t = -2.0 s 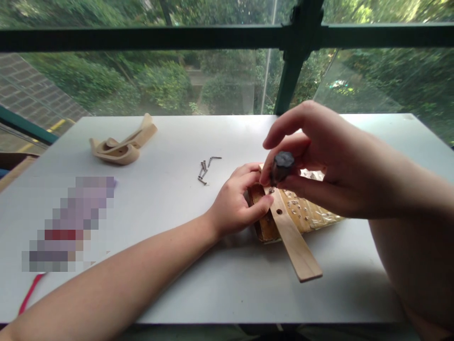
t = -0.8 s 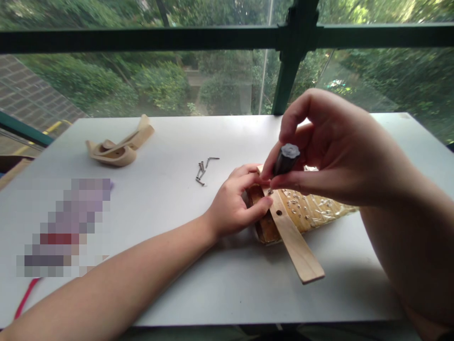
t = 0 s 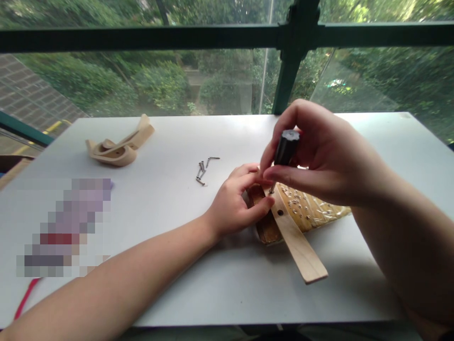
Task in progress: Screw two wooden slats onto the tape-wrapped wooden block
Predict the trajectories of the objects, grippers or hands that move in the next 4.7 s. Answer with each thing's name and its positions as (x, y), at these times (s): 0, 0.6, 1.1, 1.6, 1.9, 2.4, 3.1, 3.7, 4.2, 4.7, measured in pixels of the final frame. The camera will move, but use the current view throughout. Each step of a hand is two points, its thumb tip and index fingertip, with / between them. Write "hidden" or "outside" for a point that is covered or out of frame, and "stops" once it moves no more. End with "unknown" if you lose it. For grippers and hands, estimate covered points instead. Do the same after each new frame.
right hand: (268, 175)/(274, 147) (280, 175)/(261, 146) (276, 175)/(273, 141) (285, 171)/(264, 159) (285, 169)/(261, 151) (269, 174)/(276, 166) (262, 163)/(264, 155) (275, 169)/(276, 158) (272, 172)/(275, 173) (285, 171)/(265, 149)

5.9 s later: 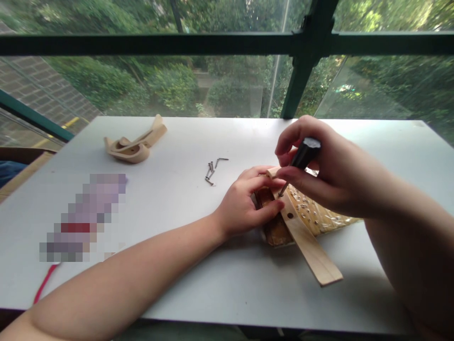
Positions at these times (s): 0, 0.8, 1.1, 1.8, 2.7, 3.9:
black-handled screwdriver: (302, 158) (305, 152) (300, 168) (294, 157) (296, 160) (289, 160)
metal screw: (280, 195) (281, 195) (283, 194) (285, 194) (288, 194) (291, 194)
right hand: (284, 177)/(282, 157) (287, 173)/(296, 151) (292, 190)/(294, 150) (290, 173)/(275, 151) (294, 168)/(297, 150) (283, 174)/(284, 157)

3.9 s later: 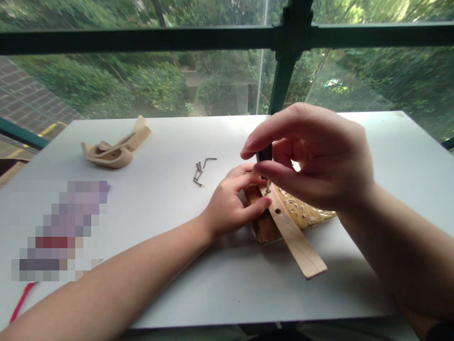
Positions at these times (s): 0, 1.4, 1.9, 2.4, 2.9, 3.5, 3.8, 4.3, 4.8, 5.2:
black-handled screwdriver: (265, 156) (260, 160) (265, 157) (269, 152) (282, 146) (276, 155) (275, 152) (285, 154) (279, 154) (280, 151)
right hand: (261, 171)/(257, 154) (266, 170)/(242, 155) (259, 177)/(258, 153) (268, 163)/(246, 152) (267, 162)/(253, 136) (281, 178)/(244, 119) (268, 175)/(250, 148) (265, 165)/(249, 129) (273, 165)/(266, 158) (274, 165)/(267, 154)

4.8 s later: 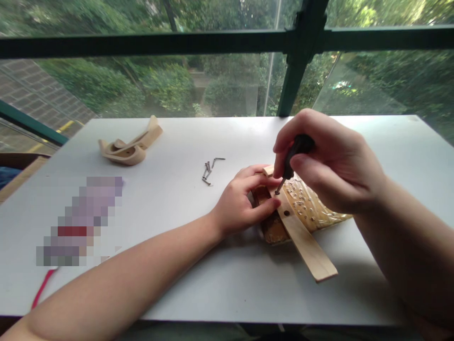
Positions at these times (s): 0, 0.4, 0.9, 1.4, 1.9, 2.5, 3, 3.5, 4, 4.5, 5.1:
right hand: (286, 166)/(280, 159) (287, 167)/(281, 156) (286, 166)/(281, 156) (276, 174)/(292, 160) (282, 165)/(275, 151) (298, 173)/(278, 152) (288, 174)/(277, 151) (281, 178)/(289, 169) (281, 173)/(272, 156) (279, 170)/(293, 166) (287, 173)/(279, 158)

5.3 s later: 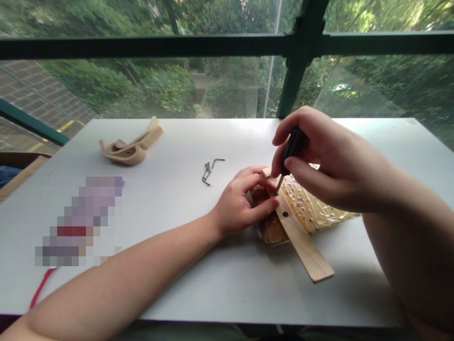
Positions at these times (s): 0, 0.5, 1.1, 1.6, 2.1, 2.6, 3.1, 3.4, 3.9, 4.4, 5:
black-handled screwdriver: (291, 152) (294, 155) (292, 159) (290, 157) (290, 161) (285, 165) (284, 169) (290, 169) (292, 163) stops
tape-wrapped wooden block: (306, 209) (304, 210) (305, 213) (306, 210) (307, 210) (307, 212) (308, 209) (312, 210) (315, 209) (310, 212) (340, 210)
left hand: (278, 204)/(275, 193) (280, 203)/(275, 196) (279, 203)/(273, 194) (279, 203)/(274, 195) (277, 202)/(275, 190) (279, 195)/(277, 185) (275, 192)/(274, 190) (267, 189)/(267, 185) (260, 182)/(247, 180) (267, 194)/(269, 186) (297, 152)/(289, 144)
right hand: (289, 171)/(278, 150) (279, 175)/(277, 154) (286, 185)/(280, 166) (283, 180)/(285, 159) (277, 178)/(291, 165) (271, 182)/(290, 175) (290, 176)/(268, 168) (282, 180)/(271, 172) (278, 177)/(285, 174) (267, 179)/(284, 182) (264, 185)/(287, 183)

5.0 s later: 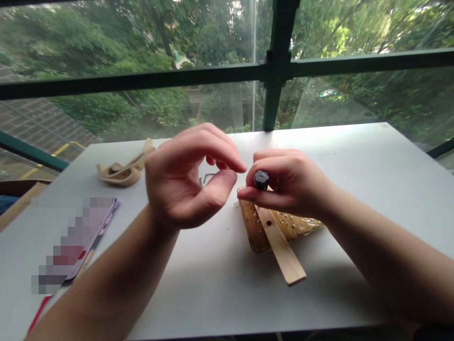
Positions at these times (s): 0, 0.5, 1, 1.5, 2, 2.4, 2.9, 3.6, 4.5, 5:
black-handled screwdriver: (261, 181) (255, 184) (255, 183) (258, 190) (262, 172) (268, 193) (266, 178) (271, 181) (272, 182) (261, 180)
left hand: (253, 178)/(249, 171) (269, 195)/(262, 198) (261, 198)/(263, 189) (258, 193)/(271, 189) (267, 181)/(270, 172) (266, 193)/(271, 195) (265, 185)/(260, 170) (256, 195)/(261, 180) (259, 208)/(257, 201) (263, 207)/(262, 202)
right hand: (240, 201)/(261, 197) (250, 212)/(257, 203) (259, 202)/(261, 198) (264, 202)/(263, 200) (257, 199)/(263, 192) (271, 201)/(270, 205) (263, 200)/(272, 199) (264, 204)/(264, 201) (262, 205)/(268, 200) (266, 186)/(257, 167)

